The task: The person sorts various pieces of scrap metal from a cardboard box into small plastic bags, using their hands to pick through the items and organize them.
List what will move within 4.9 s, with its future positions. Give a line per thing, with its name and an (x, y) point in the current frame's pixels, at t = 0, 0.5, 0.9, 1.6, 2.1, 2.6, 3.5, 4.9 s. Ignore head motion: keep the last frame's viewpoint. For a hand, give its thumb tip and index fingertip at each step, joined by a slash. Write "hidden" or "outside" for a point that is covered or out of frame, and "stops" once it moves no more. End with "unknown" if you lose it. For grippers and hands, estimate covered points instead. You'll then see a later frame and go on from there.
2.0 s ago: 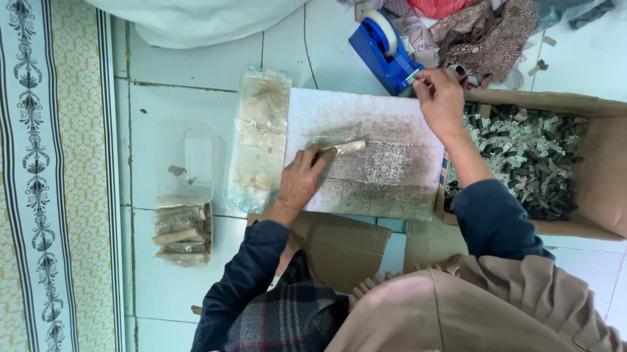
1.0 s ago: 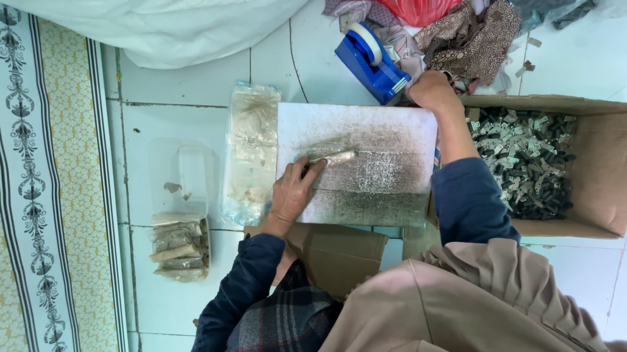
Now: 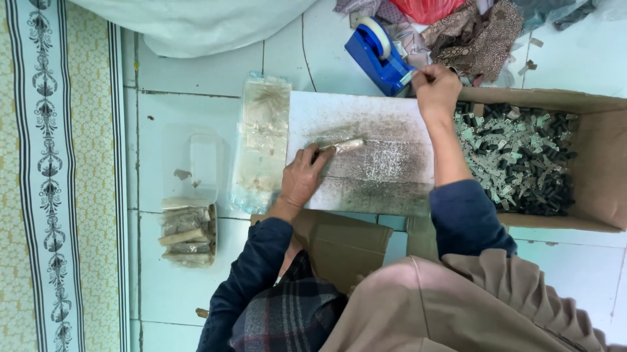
rolled plastic packet of metal parts: (340, 146) (326, 146) (330, 150) (223, 212) (146, 286) hidden hidden hidden
brown patterned cloth: (478, 39) (478, 39) (478, 39) (478, 39) (478, 39) (478, 39) (478, 39) (448, 109)
left hand: (321, 155)/(331, 150) (318, 157)/(328, 152) (313, 159)/(323, 152) (215, 219)/(208, 209) (142, 291)/(130, 289) (158, 250)/(132, 241) (417, 105)/(423, 102) (445, 108)/(450, 112)
right hand: (417, 74)/(419, 74) (339, 143)/(338, 138) (344, 136)/(347, 129) (229, 200)/(225, 193) (157, 282)/(140, 274) (179, 231)/(167, 222) (507, 105)/(506, 91) (460, 148)/(443, 155)

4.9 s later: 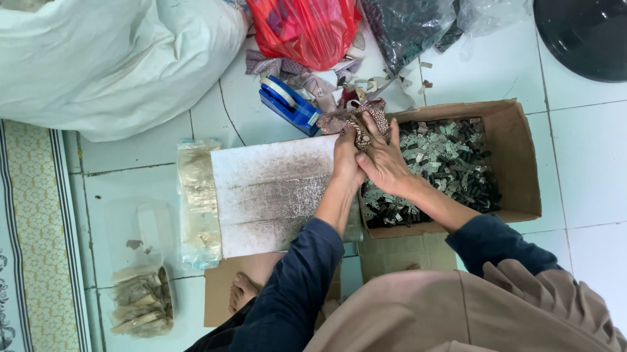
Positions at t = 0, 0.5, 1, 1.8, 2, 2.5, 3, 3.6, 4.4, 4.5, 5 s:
brown patterned cloth: (361, 124) (353, 133) (358, 108) (361, 82) (378, 81) (372, 80) stops
flat metal piece: hidden hidden hidden hidden hidden hidden hidden hidden (393, 174) (392, 176) (297, 151)
flat metal piece: hidden hidden hidden hidden hidden hidden hidden hidden (401, 176) (401, 176) (327, 162)
left hand: (350, 125)/(360, 126) (339, 123)/(356, 127) (356, 124)/(357, 121) (360, 70)/(337, 55) (365, 89)/(362, 71) (395, 189)/(404, 180) (396, 180)/(398, 177) (393, 181)/(395, 176) (393, 180)/(394, 175) (394, 181)/(395, 175) (294, 156)/(295, 151)
right hand: (359, 155)/(363, 165) (358, 148)/(347, 153) (356, 127)/(348, 128) (429, 154)/(420, 146) (437, 172)/(431, 163) (416, 193)/(418, 180) (417, 176)/(417, 175) (419, 179)/(422, 174) (400, 183)/(395, 175) (400, 180)/(398, 174) (324, 166)/(321, 158)

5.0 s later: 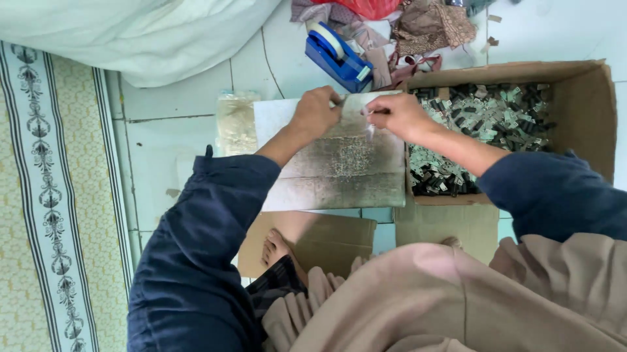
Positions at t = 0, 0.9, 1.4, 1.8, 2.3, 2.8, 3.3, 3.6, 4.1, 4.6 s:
flat metal piece: (339, 104) (319, 124) (306, 122) stops
flat metal piece: (370, 117) (328, 110) (313, 117) stops
flat metal piece: hidden hidden hidden hidden hidden (435, 123) (323, 126) stops
flat metal piece: hidden hidden hidden hidden hidden (445, 92) (333, 124) (336, 116) (329, 119) (329, 119)
left hand: (338, 106)/(339, 102) (317, 112)/(315, 106) (439, 144)/(439, 140) (430, 143)/(429, 142) (433, 146)/(434, 143) (425, 128)/(421, 126) (324, 132)/(320, 130) (319, 130)/(316, 129) (409, 125)/(411, 121) (428, 146)/(438, 134)
right hand: (370, 119)/(367, 111) (334, 111)/(332, 99) (458, 141)/(460, 135) (444, 143)/(448, 136) (458, 137)/(459, 135) (448, 93)/(448, 90) (333, 125)/(335, 120) (333, 122)/(334, 115) (430, 105)/(431, 100) (444, 147)/(447, 142)

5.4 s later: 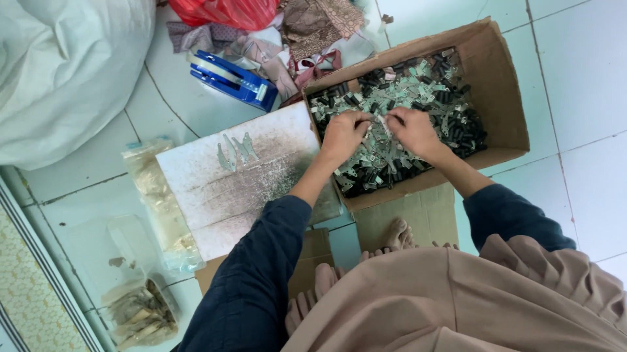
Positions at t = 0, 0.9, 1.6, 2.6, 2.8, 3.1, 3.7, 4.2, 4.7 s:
flat metal piece: (370, 121) (266, 163) hidden (262, 166) (262, 166) hidden hidden hidden hidden
flat metal piece: (383, 120) (269, 149) hidden (263, 154) (263, 154) hidden hidden hidden hidden
flat metal piece: hidden hidden hidden hidden (361, 140) (282, 160) (260, 183) (247, 186) (247, 186)
flat metal piece: hidden hidden hidden hidden (374, 128) (308, 143) (261, 167) (264, 159) (264, 159)
left hand: (367, 122)/(370, 118) (267, 161)/(264, 153) (282, 150)/(284, 142) (376, 144)/(379, 141) (360, 135)/(358, 131) (284, 152)/(286, 144) (256, 174)/(254, 168) (339, 146)/(349, 141) (372, 152)/(373, 151)
right hand: (387, 120)/(387, 120) (277, 151)/(264, 135) (322, 129)/(316, 120) (388, 144)/(391, 138) (377, 121)/(377, 117) (311, 134)/(310, 126) (266, 179)/(264, 168) (357, 120)/(356, 113) (385, 150)/(382, 137)

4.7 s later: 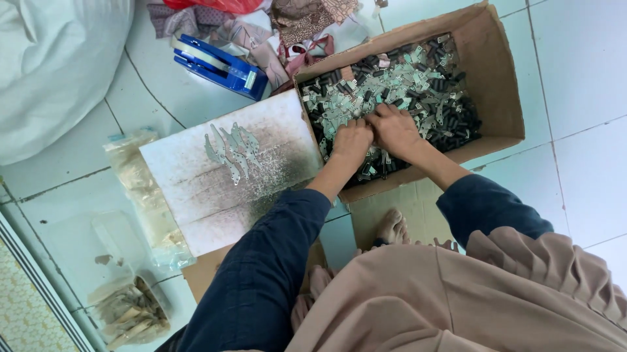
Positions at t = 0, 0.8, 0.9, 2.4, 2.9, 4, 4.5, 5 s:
small clear plastic bag: hidden hidden hidden hidden hidden (103, 203) (92, 210) (103, 201)
left hand: (360, 136)/(361, 134) (346, 116)/(351, 115) (345, 114)/(350, 114) (216, 171)/(218, 164) (207, 176)/(205, 167) (129, 220)/(123, 213) (107, 225)/(116, 220) (121, 236)/(75, 228)
right hand: (373, 132)/(370, 119) (371, 114)/(370, 105) (370, 115)/(371, 107) (239, 167)/(244, 162) (232, 172)/(241, 165) (135, 221)/(126, 211) (146, 221)/(112, 210) (108, 187)/(88, 152)

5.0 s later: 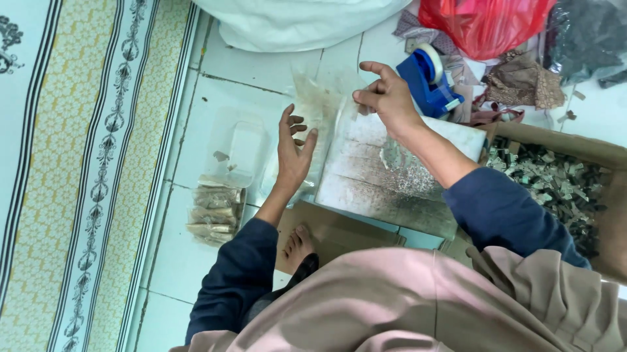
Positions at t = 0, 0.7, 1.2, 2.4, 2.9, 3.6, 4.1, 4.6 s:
small clear plastic bag: (331, 103) (381, 111) (373, 109) (372, 111) (373, 109) (371, 129) (393, 132) (400, 121)
flat metal piece: hidden hidden hidden (397, 121) (403, 87) (359, 141) hidden hidden
left hand: (315, 134)/(292, 106) (367, 98)/(367, 94) (364, 99)/(363, 95) (362, 93)/(362, 91) (368, 90)/(368, 87) (358, 101)/(360, 97) (373, 112)/(388, 94) (374, 118)/(397, 118)
right hand: (357, 96)/(362, 66) (394, 116)/(401, 75) (385, 119)/(390, 123) (391, 114)/(397, 106) (419, 78)/(421, 78) (403, 124)/(394, 121) (402, 134)/(403, 133) (401, 136)/(405, 136)

